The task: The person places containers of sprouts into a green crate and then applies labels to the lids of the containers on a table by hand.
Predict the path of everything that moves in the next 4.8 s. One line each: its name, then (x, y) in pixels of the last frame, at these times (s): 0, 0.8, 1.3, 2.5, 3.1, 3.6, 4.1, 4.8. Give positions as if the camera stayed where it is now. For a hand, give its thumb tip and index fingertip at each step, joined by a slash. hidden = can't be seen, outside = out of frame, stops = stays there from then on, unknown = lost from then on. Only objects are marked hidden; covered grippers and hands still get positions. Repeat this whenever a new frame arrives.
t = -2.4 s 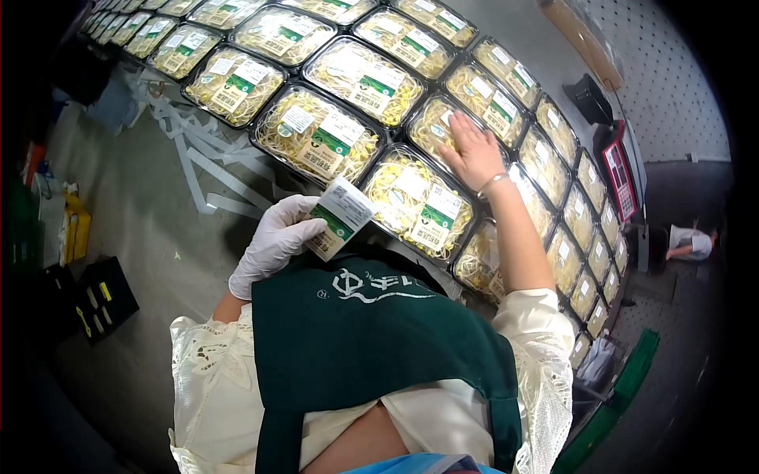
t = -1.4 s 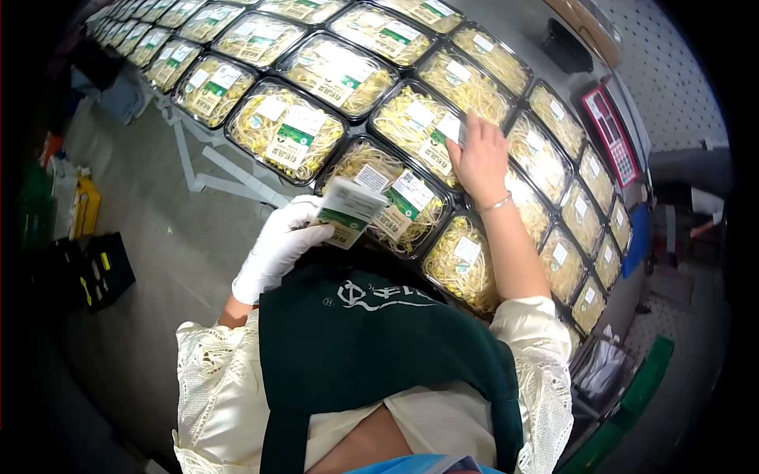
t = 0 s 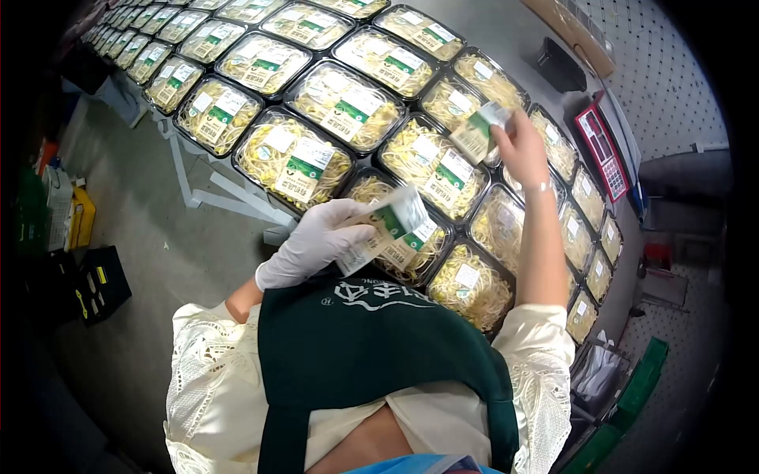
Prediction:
strip of green and white labels: (382, 229) (418, 217) (401, 210) (494, 303) (490, 337) (478, 321) (480, 352) (445, 365)
green and white label: hidden (470, 129) (503, 92) stops
green and white label: hidden hidden hidden (485, 274) (474, 318) (545, 197) stops
green and white label: hidden hidden hidden hidden hidden hidden (479, 323) (520, 246)
left hand: (371, 231)/(374, 220) (404, 233)/(400, 227) (378, 228)/(386, 212) (472, 325)/(476, 311) (492, 318)/(488, 309) (464, 322)/(461, 316) (478, 352)/(478, 333) (456, 360)/(462, 343)
right hand: (485, 134)/(494, 135) (494, 129)/(496, 125) (455, 159)/(449, 143) (519, 302)/(523, 254) (518, 322)/(520, 315) (544, 234)/(562, 213) (514, 330)/(518, 331) (472, 359)/(474, 348)

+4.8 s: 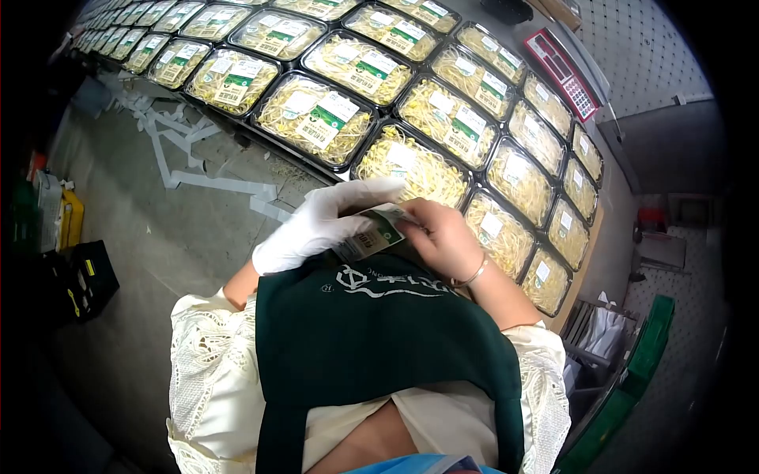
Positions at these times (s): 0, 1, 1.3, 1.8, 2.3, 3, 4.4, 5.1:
strip of green and white labels: (370, 235) (422, 270) (459, 251) (506, 297) (497, 261) (477, 237) (476, 222) (504, 285)
green and white label: (379, 228) (429, 185) stops
green and white label: hidden (436, 257) (503, 249) (505, 243) stops
green and white label: hidden hidden hidden (488, 276) (530, 191) stops
left hand: (380, 223)/(388, 206) (421, 257)/(424, 245) (453, 252)/(453, 244) (516, 284)/(512, 279) (492, 260)/(489, 250) (472, 242)/(470, 235) (468, 240)/(464, 228) (505, 279)/(509, 268)
right hand: (406, 225)/(405, 211) (469, 248)/(473, 247) (515, 247)/(527, 234) (520, 281)/(521, 274) (537, 222)/(552, 200) (547, 150)/(559, 136) (525, 208)/(542, 183) (516, 294)/(521, 282)

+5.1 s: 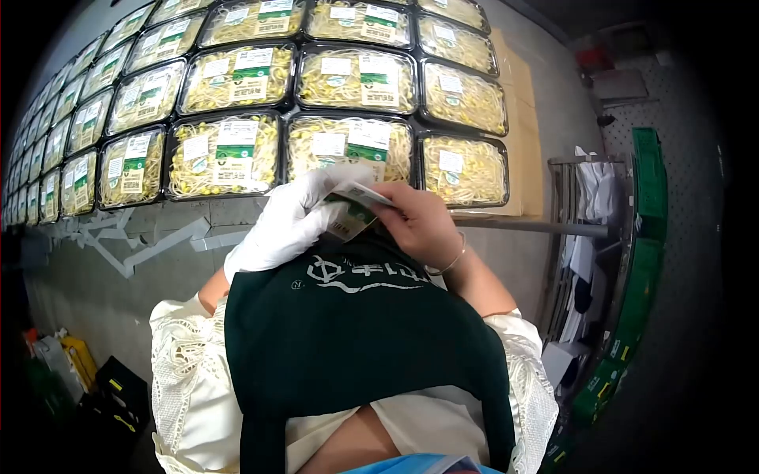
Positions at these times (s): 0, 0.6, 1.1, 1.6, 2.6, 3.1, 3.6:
strip of green and white labels: (350, 211) (435, 208) (485, 210) (464, 188) (415, 163) (425, 158) (143, 288)
green and white label: (361, 201) (477, 170) stops
green and white label: hidden hidden (501, 169) (478, 102) stops
green and white label: hidden hidden hidden hidden hidden (477, 18) (453, 6)
left hand: (342, 204)/(349, 186) (430, 221)/(421, 203) (483, 204)/(470, 205) (439, 200)/(434, 199) (412, 177)/(403, 156) (409, 154)/(403, 162) (91, 309)/(86, 297)
right hand: (376, 213)/(376, 193) (488, 173)/(498, 155) (516, 156)/(516, 148) (496, 145)/(486, 117) (461, 88)/(449, 73) (486, 17)/(489, 13) (451, 13)/outside

